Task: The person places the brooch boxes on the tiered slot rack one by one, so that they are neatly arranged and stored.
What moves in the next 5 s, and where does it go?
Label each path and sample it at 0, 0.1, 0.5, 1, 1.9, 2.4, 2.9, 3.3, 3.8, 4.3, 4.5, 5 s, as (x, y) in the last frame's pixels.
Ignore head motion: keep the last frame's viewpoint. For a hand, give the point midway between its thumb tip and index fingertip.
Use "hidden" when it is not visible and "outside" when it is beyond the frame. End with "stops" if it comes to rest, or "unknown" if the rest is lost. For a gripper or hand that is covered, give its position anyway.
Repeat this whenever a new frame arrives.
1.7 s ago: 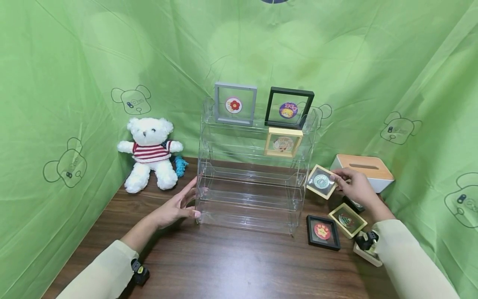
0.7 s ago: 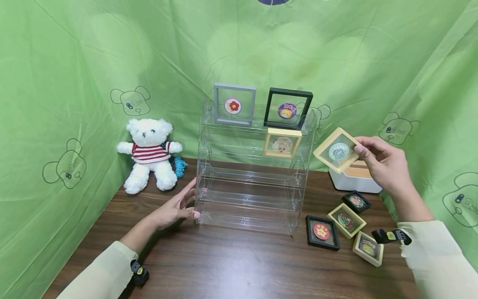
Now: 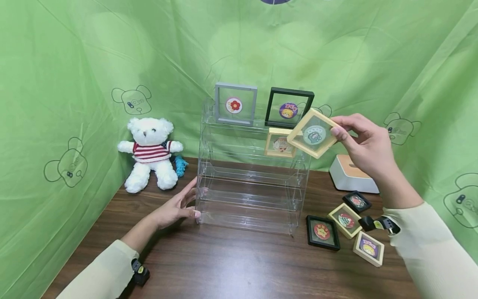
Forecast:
cream brooch box with pale green badge: (314, 134) (308, 131) (281, 124) (246, 125) (234, 138) (230, 137) stops
right hand: (333, 126) (327, 123) (296, 113) (254, 116) (238, 128) (234, 127) (236, 125) (255, 116) (293, 119) (323, 137) (324, 156) (323, 212)

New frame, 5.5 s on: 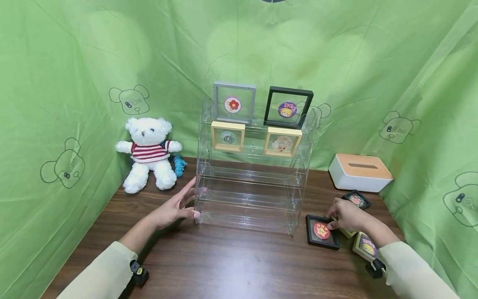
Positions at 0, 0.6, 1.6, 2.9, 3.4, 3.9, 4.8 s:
black brooch box with red paw badge: (322, 232) (321, 228) (329, 210) (293, 170) (281, 162) (276, 165) (275, 168)
right hand: (328, 226) (329, 220) (341, 201) (310, 165) (297, 157) (288, 161) (286, 162)

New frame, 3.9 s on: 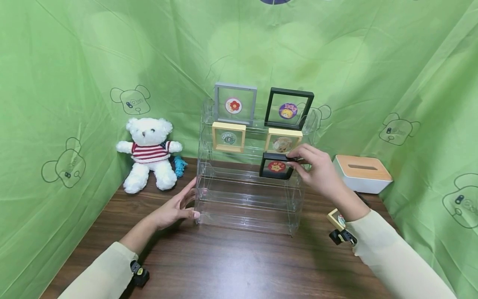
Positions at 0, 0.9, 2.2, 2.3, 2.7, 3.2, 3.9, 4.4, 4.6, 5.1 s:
right hand: (289, 162) (286, 163) (322, 169) (325, 172) (333, 187) (336, 205) (339, 209) stops

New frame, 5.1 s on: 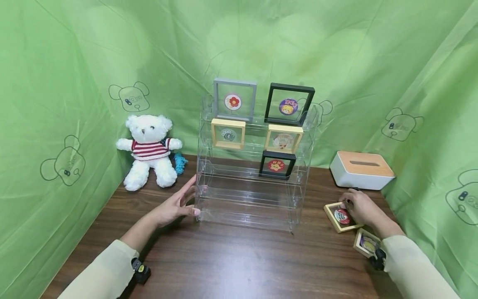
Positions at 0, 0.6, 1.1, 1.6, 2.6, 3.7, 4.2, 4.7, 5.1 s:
cream brooch box with red and green badge: (343, 216) (340, 212) (337, 202) (339, 188) (296, 171) (238, 161) (228, 164) stops
right hand: (343, 205) (345, 203) (348, 194) (355, 181) (313, 164) (244, 157) (236, 160) (238, 157) (237, 156)

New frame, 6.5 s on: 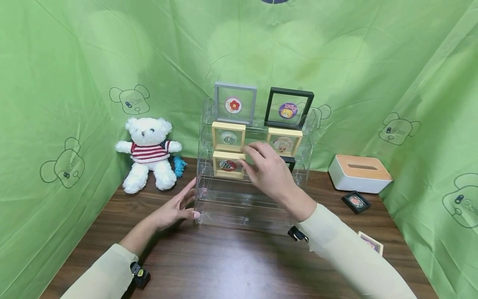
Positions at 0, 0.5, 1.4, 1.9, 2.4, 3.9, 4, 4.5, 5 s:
right hand: (239, 155) (270, 151) (332, 160) (351, 174) (365, 190) (367, 200) (369, 201) stops

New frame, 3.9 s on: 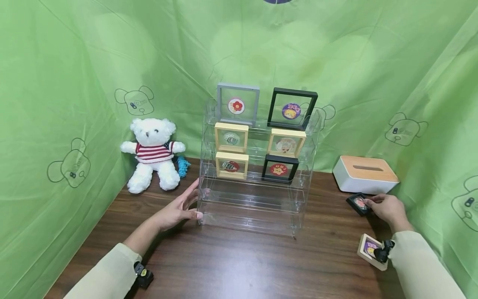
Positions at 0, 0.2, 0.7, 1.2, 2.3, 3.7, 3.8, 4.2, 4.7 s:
small black brooch box with orange badge: (361, 203) (361, 204) (361, 204) (362, 206) (352, 201) (314, 183) (308, 184) (293, 186) (282, 192)
right hand: (373, 202) (374, 203) (374, 205) (376, 206) (361, 198) (324, 177) (319, 178) (302, 180) (287, 187)

